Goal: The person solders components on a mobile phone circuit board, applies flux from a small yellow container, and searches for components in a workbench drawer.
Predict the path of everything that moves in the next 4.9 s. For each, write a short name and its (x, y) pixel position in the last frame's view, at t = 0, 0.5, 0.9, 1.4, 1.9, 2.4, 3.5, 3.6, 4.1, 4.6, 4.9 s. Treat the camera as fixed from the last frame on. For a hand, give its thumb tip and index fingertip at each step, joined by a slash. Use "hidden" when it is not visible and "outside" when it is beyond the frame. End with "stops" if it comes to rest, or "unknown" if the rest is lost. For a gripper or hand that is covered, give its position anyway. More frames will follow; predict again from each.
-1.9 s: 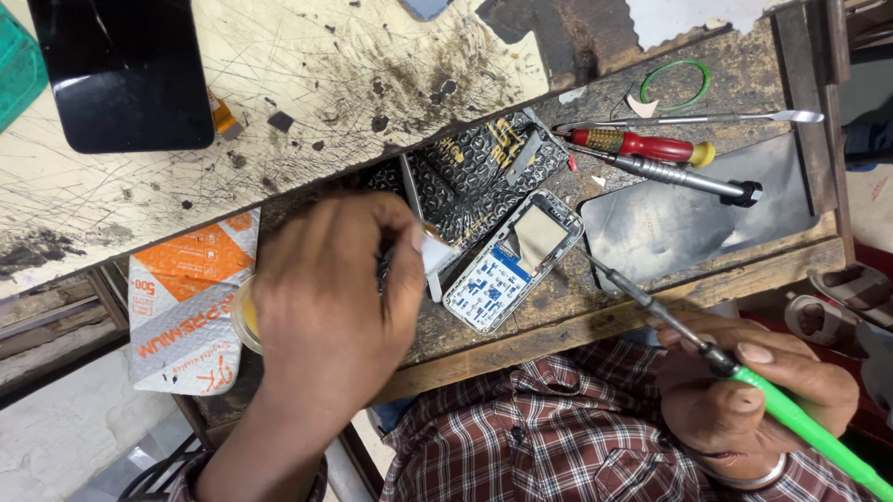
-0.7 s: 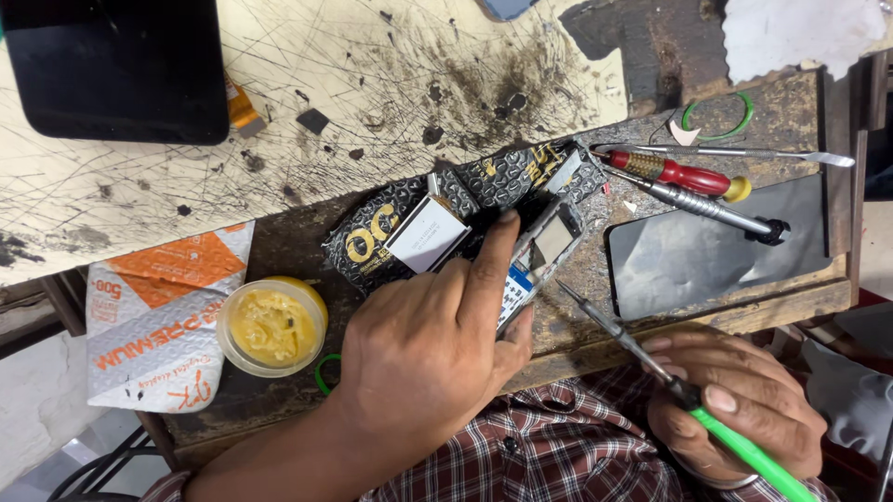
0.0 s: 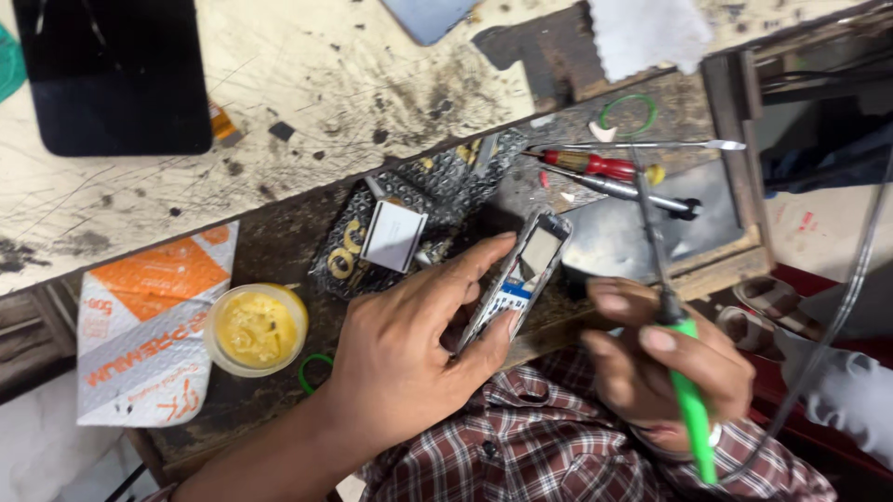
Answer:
opened keypad phone with blue circuit board: (518, 283) (525, 299) (531, 297) (533, 289) (529, 293) (531, 289) (520, 294) (521, 294) (524, 287) (521, 287) (518, 290)
green-handled soldering iron: (678, 323) (633, 301) (631, 303) (639, 292) (626, 298) (634, 300) (595, 313) (595, 312) (618, 303) (600, 299) (606, 298)
left hand: (515, 323)/(503, 235) (530, 345)/(513, 263) (530, 346)/(514, 255) (525, 333)/(521, 255) (521, 333)/(521, 256) (518, 333)/(512, 254) (516, 336)/(512, 257) (515, 337)/(511, 257) (517, 330)/(505, 245) (517, 332)/(503, 249) (515, 332)/(501, 252)
right hand: (597, 338)/(648, 321) (541, 300)/(619, 304) (557, 295)/(621, 310) (565, 290)/(612, 293) (559, 286)/(604, 301) (549, 305)/(611, 305) (538, 302)/(567, 322) (542, 306)/(565, 321) (547, 294)/(595, 309) (542, 296)/(575, 309) (548, 292)/(572, 302)

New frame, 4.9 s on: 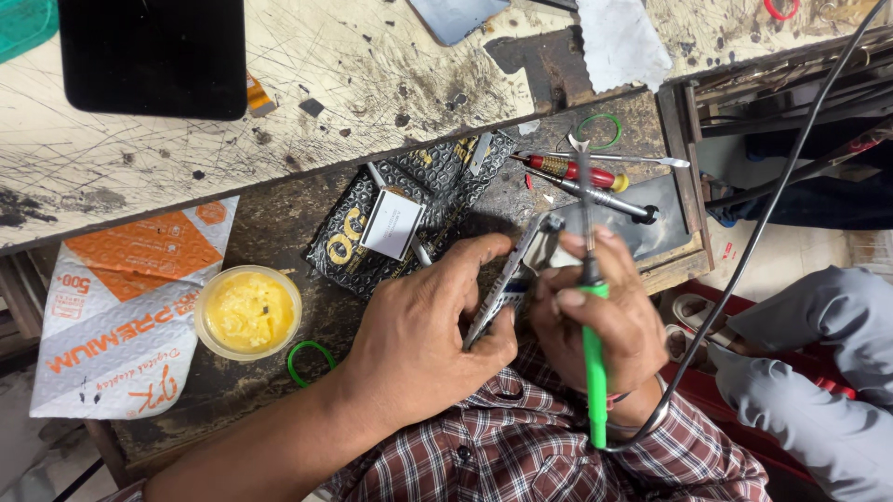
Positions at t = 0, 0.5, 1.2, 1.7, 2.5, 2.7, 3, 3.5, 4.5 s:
opened keypad phone with blue circuit board: (513, 280) (524, 290) (497, 309) (469, 279) (468, 261) stops
green-handled soldering iron: (593, 287) (654, 261) (677, 321) (639, 338) (600, 349) (602, 341) (593, 341) stops
left hand: (510, 319)/(500, 243) (511, 330)/(510, 247) (501, 274)/(496, 250) (482, 303)/(458, 190) (473, 300)/(457, 228) (468, 296)/(450, 226) (472, 296)/(454, 223) (477, 293)/(458, 217) (480, 289)/(459, 217)
right hand: (536, 285)/(566, 288) (564, 274)/(647, 263) (690, 402)/(700, 337) (639, 348)/(673, 303) (584, 350)/(612, 321) (588, 341)/(606, 318) stops

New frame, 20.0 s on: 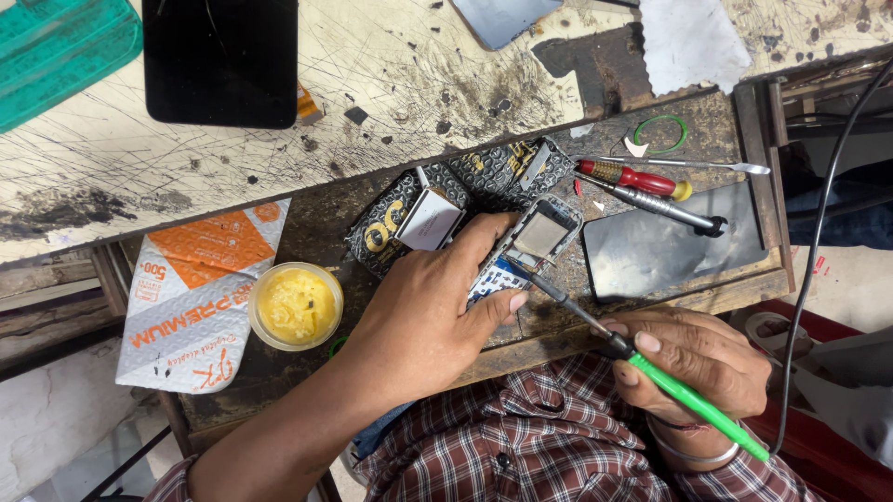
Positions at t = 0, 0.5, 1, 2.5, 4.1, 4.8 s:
opened keypad phone with blue circuit board: (516, 262) (516, 262) (517, 261) (508, 324) hidden (544, 287)
green-handled soldering iron: (632, 357) (632, 357) (634, 358) (750, 358) hidden hidden
left hand: (519, 298)/(508, 220) (518, 298)/(506, 220) (518, 298)/(506, 222) (512, 465)/(512, 407) outside outside
right hand: (617, 359)/(645, 329) (618, 359)/(644, 330) (622, 359)/(649, 333) (746, 363)/(767, 330) (585, 122)/(579, 121) unknown

